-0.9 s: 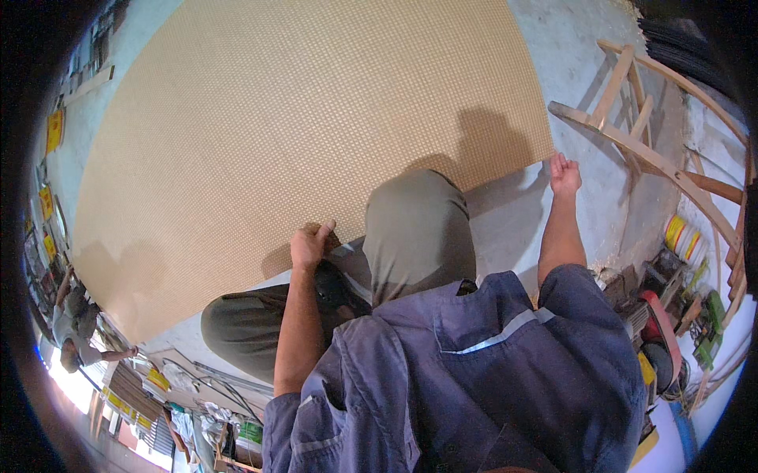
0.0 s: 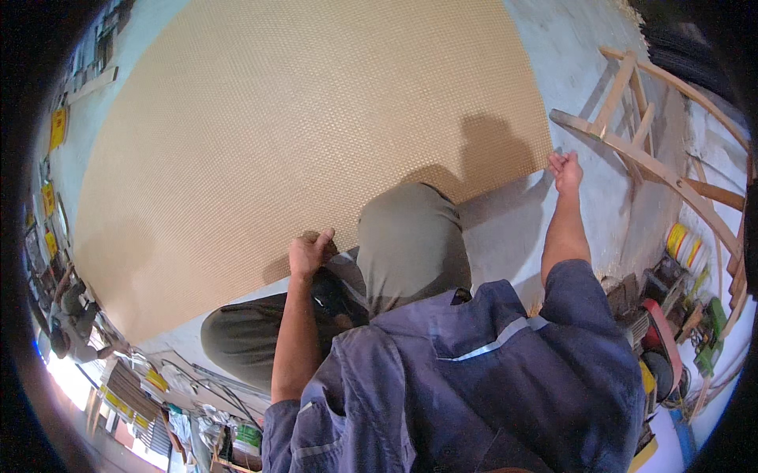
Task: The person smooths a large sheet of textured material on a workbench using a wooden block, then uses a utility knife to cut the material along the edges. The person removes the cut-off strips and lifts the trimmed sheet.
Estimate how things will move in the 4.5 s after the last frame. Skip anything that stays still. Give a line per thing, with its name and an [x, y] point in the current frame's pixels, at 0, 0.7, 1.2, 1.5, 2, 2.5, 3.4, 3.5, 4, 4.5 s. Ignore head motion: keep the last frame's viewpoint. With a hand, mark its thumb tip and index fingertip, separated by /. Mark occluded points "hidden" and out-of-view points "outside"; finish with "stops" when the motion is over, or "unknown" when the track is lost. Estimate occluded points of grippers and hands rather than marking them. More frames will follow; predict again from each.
large tan textured sheet: [308, 130] [305, 141] [234, 157] [130, 231] stops
left hand: [330, 232]/[326, 248] [332, 233]/[328, 249] [339, 236]/[337, 245] [336, 264]/[329, 264] outside/[319, 467] outside/[308, 469] [250, 471]/[256, 466] [238, 469]/[244, 463] [214, 454]/[221, 449] [179, 439]/[183, 437]
right hand: [573, 147]/[564, 151] [562, 142]/[556, 150] [495, 173]/[478, 172] [455, 220]/[448, 227] [466, 380]/[461, 379] [293, 464]/outside [170, 399]/[170, 392] [148, 396]/[147, 391] [129, 416]/[129, 411] [137, 408]/[137, 401]

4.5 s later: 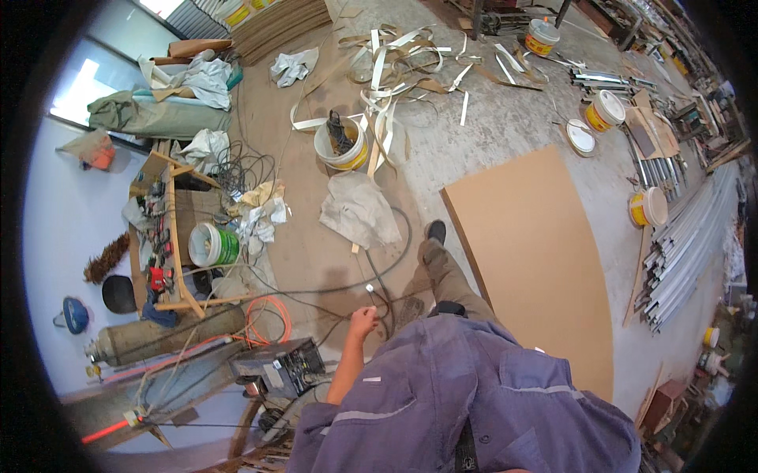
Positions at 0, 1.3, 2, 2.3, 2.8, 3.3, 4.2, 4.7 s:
left hand: [375, 307]/[376, 311] [399, 43]/[398, 50] [432, 29]/[429, 36] [436, 17]/[434, 23] [436, 8]/[435, 14] [527, 66]/[531, 72] [417, 53]/[421, 60] [429, 40]/[433, 47]
right hand: [510, 341]/[512, 342] [497, 114]/[494, 118] [534, 46]/[533, 52] [518, 37]/[517, 40] [531, 21]/[531, 25] [530, 8]/[531, 10] [457, 14]/[459, 18] outside

